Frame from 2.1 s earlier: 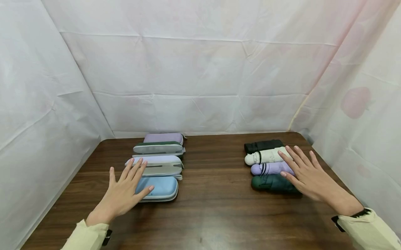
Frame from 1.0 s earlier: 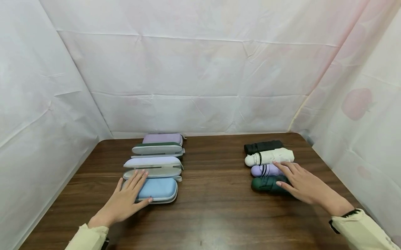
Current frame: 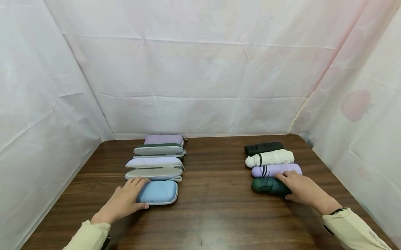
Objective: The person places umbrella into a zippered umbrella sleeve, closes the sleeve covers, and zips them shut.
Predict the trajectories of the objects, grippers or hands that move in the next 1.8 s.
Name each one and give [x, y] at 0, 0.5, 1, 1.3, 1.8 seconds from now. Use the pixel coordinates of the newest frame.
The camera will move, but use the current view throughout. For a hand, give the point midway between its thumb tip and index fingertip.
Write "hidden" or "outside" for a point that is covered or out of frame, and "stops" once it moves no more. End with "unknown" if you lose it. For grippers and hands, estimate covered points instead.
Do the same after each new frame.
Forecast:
light blue zippered umbrella case: [152, 192] [153, 194] [155, 195] [162, 188] [186, 177]
left hand: [148, 195] [148, 195] [151, 189] [160, 181] [183, 169]

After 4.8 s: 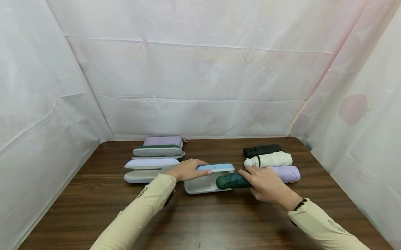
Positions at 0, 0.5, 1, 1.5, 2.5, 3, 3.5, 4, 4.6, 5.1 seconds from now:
light blue zippered umbrella case: hidden [212, 178] [213, 179] [212, 180] [213, 184] stops
dark green folded umbrella: hidden [218, 183] [211, 183] [211, 185] [213, 189] hidden hidden hidden hidden hidden

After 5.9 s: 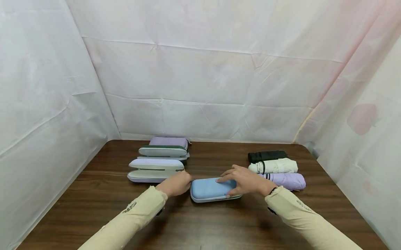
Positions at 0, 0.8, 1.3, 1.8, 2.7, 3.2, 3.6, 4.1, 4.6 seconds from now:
left hand: [188, 186] [186, 188] [183, 190] [184, 192] [190, 197] [203, 203] [204, 205] [199, 205] [194, 206]
right hand: [220, 191] [221, 192] [221, 190] [220, 191] [217, 194] [215, 193] [214, 184] [217, 190] [221, 193]

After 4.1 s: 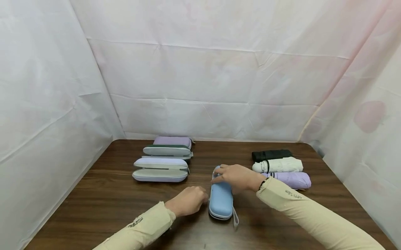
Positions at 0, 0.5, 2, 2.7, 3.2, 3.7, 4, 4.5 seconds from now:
left hand: [203, 204] [198, 205] [192, 197] [192, 197] [191, 199] [190, 202] [193, 204] [198, 205]

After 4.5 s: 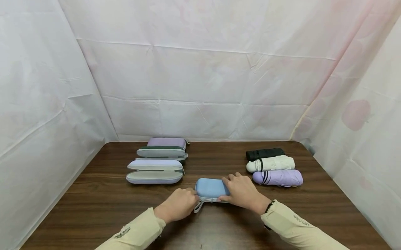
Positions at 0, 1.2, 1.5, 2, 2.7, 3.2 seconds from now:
light blue zippered umbrella case: [220, 190] [218, 182] [218, 175] [215, 163] [214, 154] [213, 152]
left hand: [193, 205] [199, 185] [198, 178] [196, 164] [195, 153] [196, 152]
right hand: [220, 192] [233, 183] [232, 176] [228, 163] [225, 154] [225, 151]

